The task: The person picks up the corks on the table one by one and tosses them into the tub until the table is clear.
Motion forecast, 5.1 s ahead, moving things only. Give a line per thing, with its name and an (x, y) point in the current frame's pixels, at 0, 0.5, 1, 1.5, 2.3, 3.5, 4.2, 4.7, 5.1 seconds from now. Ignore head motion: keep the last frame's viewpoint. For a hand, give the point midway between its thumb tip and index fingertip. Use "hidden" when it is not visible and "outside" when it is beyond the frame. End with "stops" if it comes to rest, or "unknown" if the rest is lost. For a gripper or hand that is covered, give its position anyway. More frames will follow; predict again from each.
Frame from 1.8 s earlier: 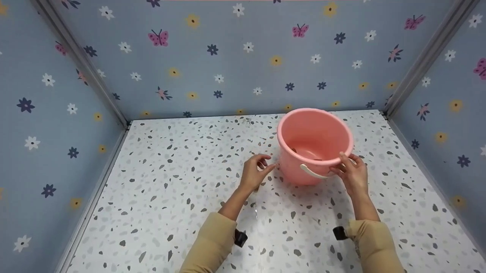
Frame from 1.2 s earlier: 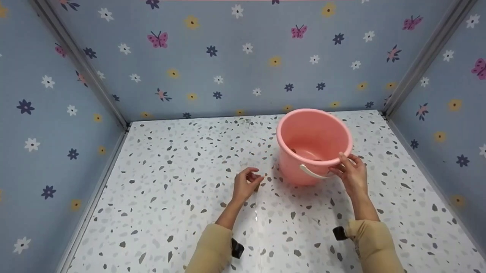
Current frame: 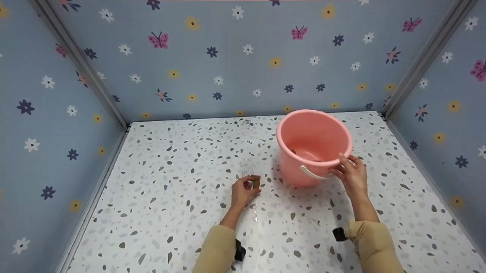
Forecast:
small brown cork: (256, 184) (256, 185) (256, 184) (261, 177) (269, 155) (293, 140) hidden hidden hidden
left hand: (252, 181) (252, 182) (252, 181) (258, 174) (266, 151) (290, 138) (291, 135) (281, 133) (268, 137)

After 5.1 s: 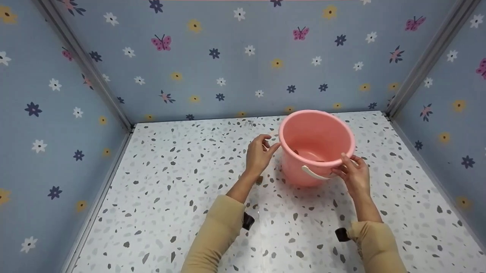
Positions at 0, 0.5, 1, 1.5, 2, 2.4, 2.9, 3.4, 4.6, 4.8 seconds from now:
small brown cork: (260, 180) (260, 180) (260, 180) (260, 180) (260, 180) (258, 178) (258, 178) (258, 179) (264, 155) (269, 149)
left hand: (270, 137) (260, 147) (254, 161) (252, 171) (254, 174) (254, 175) (253, 174) (252, 175) (258, 151) (263, 145)

